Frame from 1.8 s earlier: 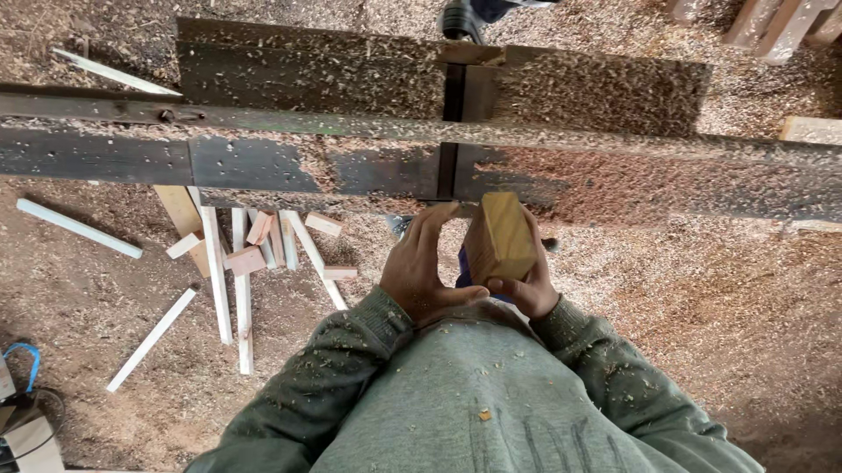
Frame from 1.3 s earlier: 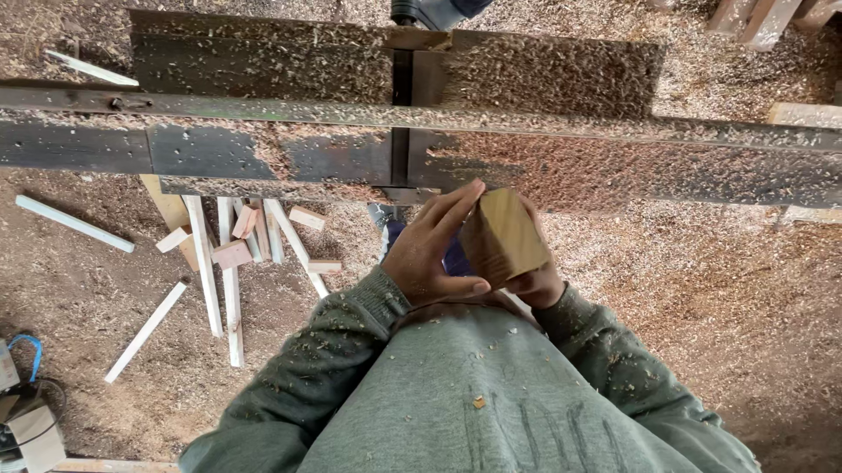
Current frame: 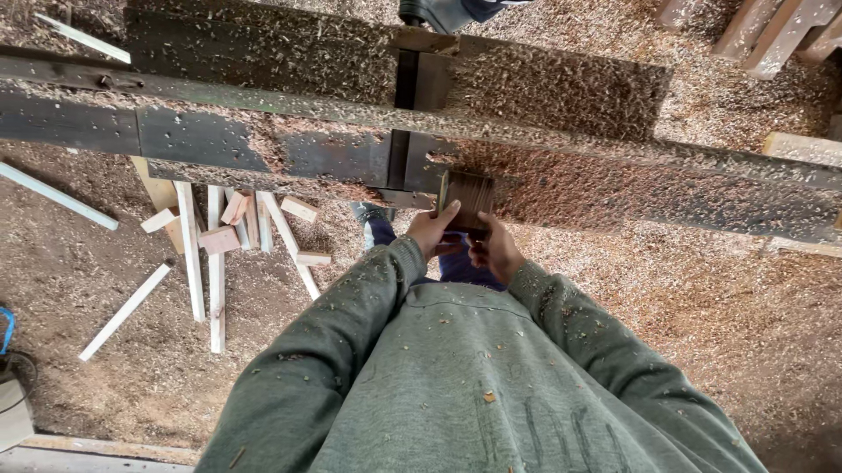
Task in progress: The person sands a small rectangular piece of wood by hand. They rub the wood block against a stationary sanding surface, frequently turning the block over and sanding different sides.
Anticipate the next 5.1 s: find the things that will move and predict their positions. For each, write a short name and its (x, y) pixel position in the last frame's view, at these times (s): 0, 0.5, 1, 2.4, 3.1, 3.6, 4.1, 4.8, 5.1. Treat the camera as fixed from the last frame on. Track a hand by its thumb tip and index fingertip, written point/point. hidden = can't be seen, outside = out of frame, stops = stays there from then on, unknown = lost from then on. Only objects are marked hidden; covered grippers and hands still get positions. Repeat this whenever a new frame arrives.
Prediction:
small rectangular wood block: (467, 200) (438, 194) (388, 185) (462, 208) (459, 195) (440, 188) (413, 185) (388, 232) (428, 260)
left hand: (457, 203)/(458, 220) (427, 196)/(431, 217) (373, 188)/(383, 208) (468, 220)/(463, 229) (455, 210)/(453, 231) (436, 204)/(438, 220) (407, 203)/(417, 218) (362, 255)/(366, 197) (415, 303)/(385, 247)
right hand: (486, 213)/(474, 233) (452, 195)/(442, 225) (397, 184)/(396, 213) (478, 227)/(470, 211) (470, 202)/(469, 207) (451, 198)/(451, 206) (419, 194)/(421, 202) (426, 235)/(383, 214) (488, 256)/(434, 203)

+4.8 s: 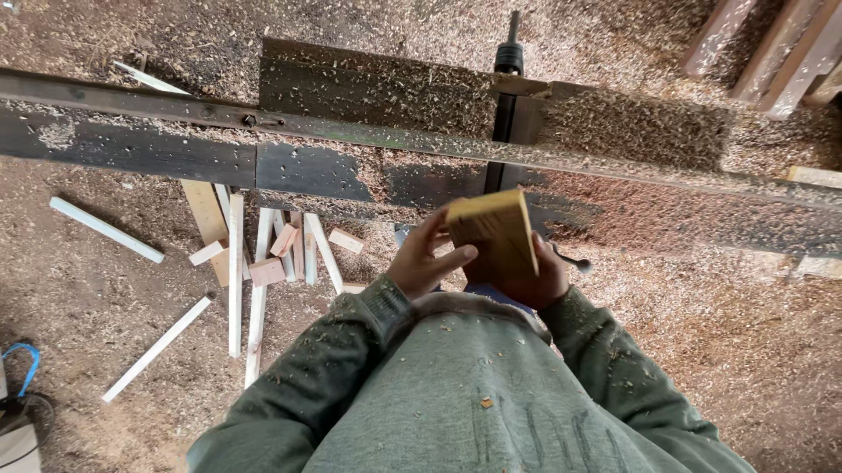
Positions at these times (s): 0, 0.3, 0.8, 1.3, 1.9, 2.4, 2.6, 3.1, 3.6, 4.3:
small rectangular wood block: (493, 234) (550, 253) (601, 242) (625, 239) (599, 225) (552, 210) (546, 206) (525, 202) (499, 207) (582, 277)
left hand: (476, 253)/(469, 205) (546, 289)/(527, 236) (606, 291)/(611, 231) (608, 250)/(585, 186) (621, 242)/(588, 214) (557, 230)/(539, 239) (544, 222)/(539, 236) (524, 219)/(517, 229) (498, 224)/(491, 233) (556, 304)/(585, 219)
right hand: (538, 234)/(480, 220) (607, 249)/(539, 207) (631, 238)/(586, 228) (639, 247)/(634, 211) (636, 221)/(589, 220) (568, 229)/(549, 230) (560, 225)/(546, 225) (542, 218)/(521, 224) (516, 221)/(494, 229) (566, 313)/(617, 232)

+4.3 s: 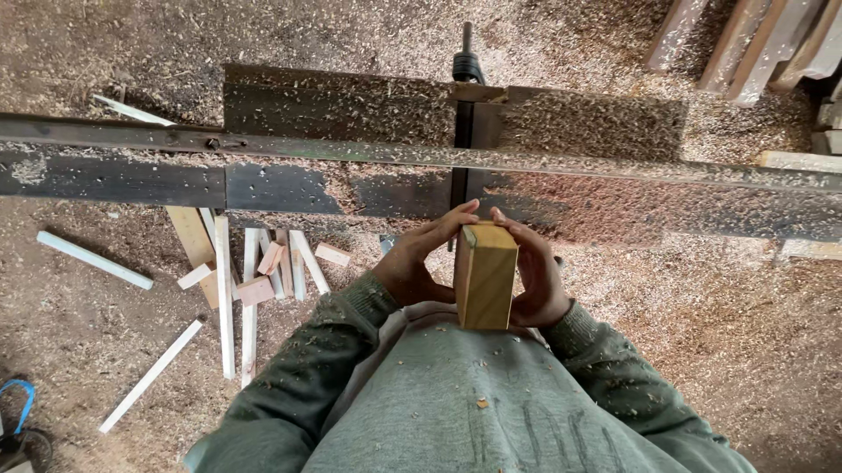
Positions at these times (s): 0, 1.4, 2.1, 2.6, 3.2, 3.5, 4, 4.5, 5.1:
small rectangular wood block: (485, 275) (466, 214) (438, 235) (532, 323) (654, 295) (631, 247) (641, 243) (548, 212) (487, 195)
left hand: (468, 303)/(479, 218) (461, 217)/(469, 250) (433, 253)/(438, 246) (508, 354)/(530, 252) (612, 314)/(627, 240) (616, 288)/(638, 224) (638, 276)/(594, 194) (534, 266)/(499, 243) (497, 268)/(484, 256)
right hand: (477, 311)/(510, 229) (477, 221)/(461, 238) (446, 252)/(450, 242) (497, 321)/(543, 264) (680, 371)/(710, 276) (634, 286)/(622, 228) (671, 277)/(625, 227) (545, 231)/(562, 190) (485, 209)/(487, 174)

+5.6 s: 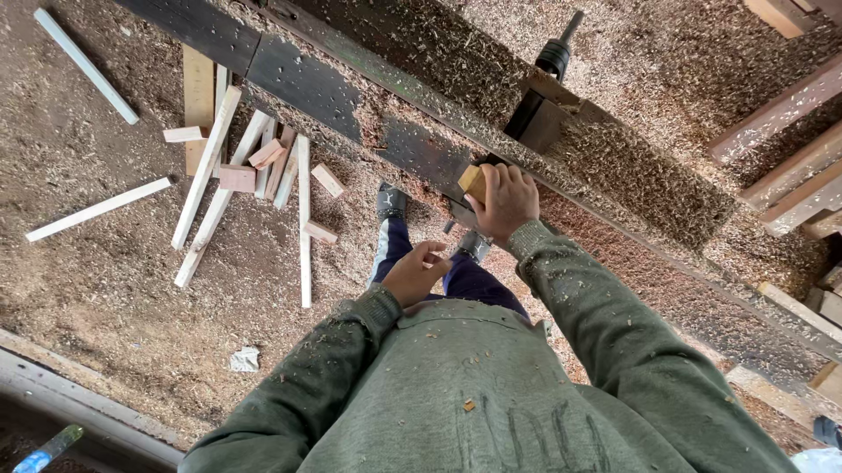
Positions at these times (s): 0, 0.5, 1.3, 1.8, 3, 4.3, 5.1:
small rectangular wood block: (478, 184) (427, 160) (500, 243) (575, 273) (534, 249) (442, 208) (554, 289)
left hand: (448, 265)/(442, 249) (424, 247)/(418, 233) (480, 240)/(481, 172) (540, 270)/(542, 251) (528, 261)/(505, 258) (438, 212)/(421, 223) (510, 284)/(525, 273)
right hand: (471, 196)/(488, 164) (426, 178)/(434, 141) (546, 216)/(484, 203) (619, 276)/(576, 252) (546, 262)/(535, 251) (457, 219)/(440, 222) (535, 364)/(626, 274)

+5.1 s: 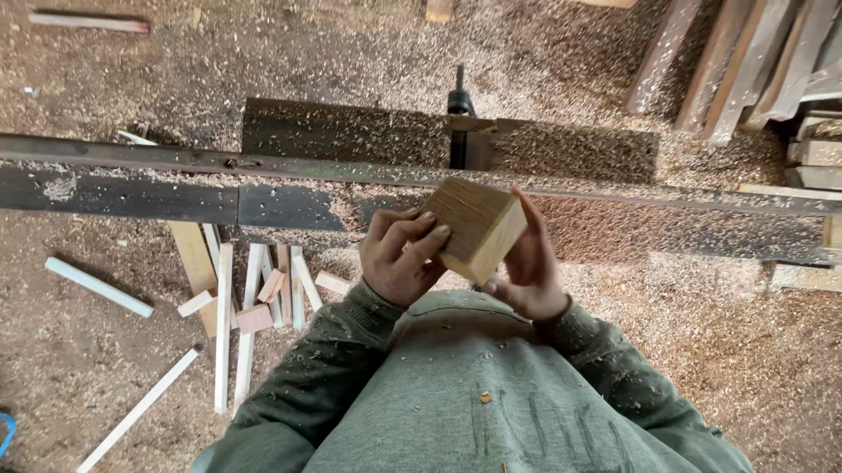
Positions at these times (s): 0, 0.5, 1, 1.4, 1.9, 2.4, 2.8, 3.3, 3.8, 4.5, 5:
small rectangular wood block: (474, 229) (577, 222) (532, 234) (518, 253) (479, 239) (474, 237) (479, 236) (484, 236) (478, 237) (488, 236) (485, 237)
left hand: (447, 244)/(445, 225) (582, 289)/(553, 171) (545, 256)/(522, 263) (525, 272)/(512, 276) (483, 256)/(481, 261) (475, 254)/(475, 260) (477, 253)/(476, 259) (482, 251)/(483, 260) (477, 263)/(480, 258) (486, 253)/(487, 260) (480, 257)/(483, 260)
right hand: (487, 289)/(516, 194) (624, 239)/(574, 174) (548, 248)/(528, 267) (531, 258)/(516, 279) (488, 243)/(472, 263) (480, 239)/(467, 261) (485, 240)/(472, 261) (489, 240)/(478, 263) (484, 240)/(470, 257) (497, 241)/(483, 264) (491, 241)/(476, 262)

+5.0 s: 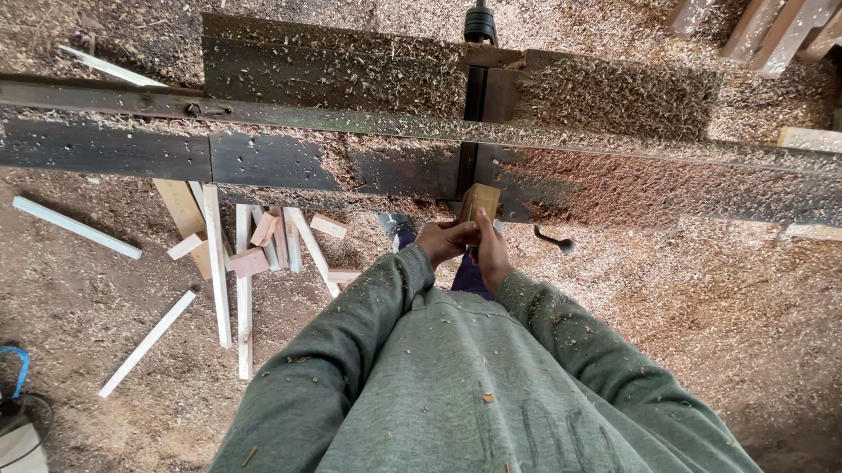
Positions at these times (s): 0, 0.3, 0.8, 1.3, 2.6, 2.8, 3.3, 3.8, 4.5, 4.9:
small rectangular wood block: (479, 205) (472, 209) (456, 217) (558, 287) (588, 241) (575, 239) (555, 239) (528, 230) (482, 221) (443, 223)
left hand: (472, 228)/(475, 230) (464, 248)/(473, 233) (458, 253)/(444, 221) (523, 303)/(533, 251) (602, 289)/(545, 223) (591, 286)/(535, 227) (539, 256)/(515, 249) (525, 236)/(511, 246) (476, 228)/(468, 239) (437, 232)/(433, 240)
right hand: (485, 213)/(467, 234) (478, 215)/(465, 236) (465, 231)/(452, 227) (506, 318)/(540, 221) (577, 258)/(596, 228) (576, 263)/(590, 226) (585, 250)/(558, 232) (553, 236)/(529, 245) (503, 229)/(485, 244) (465, 231)/(451, 246)

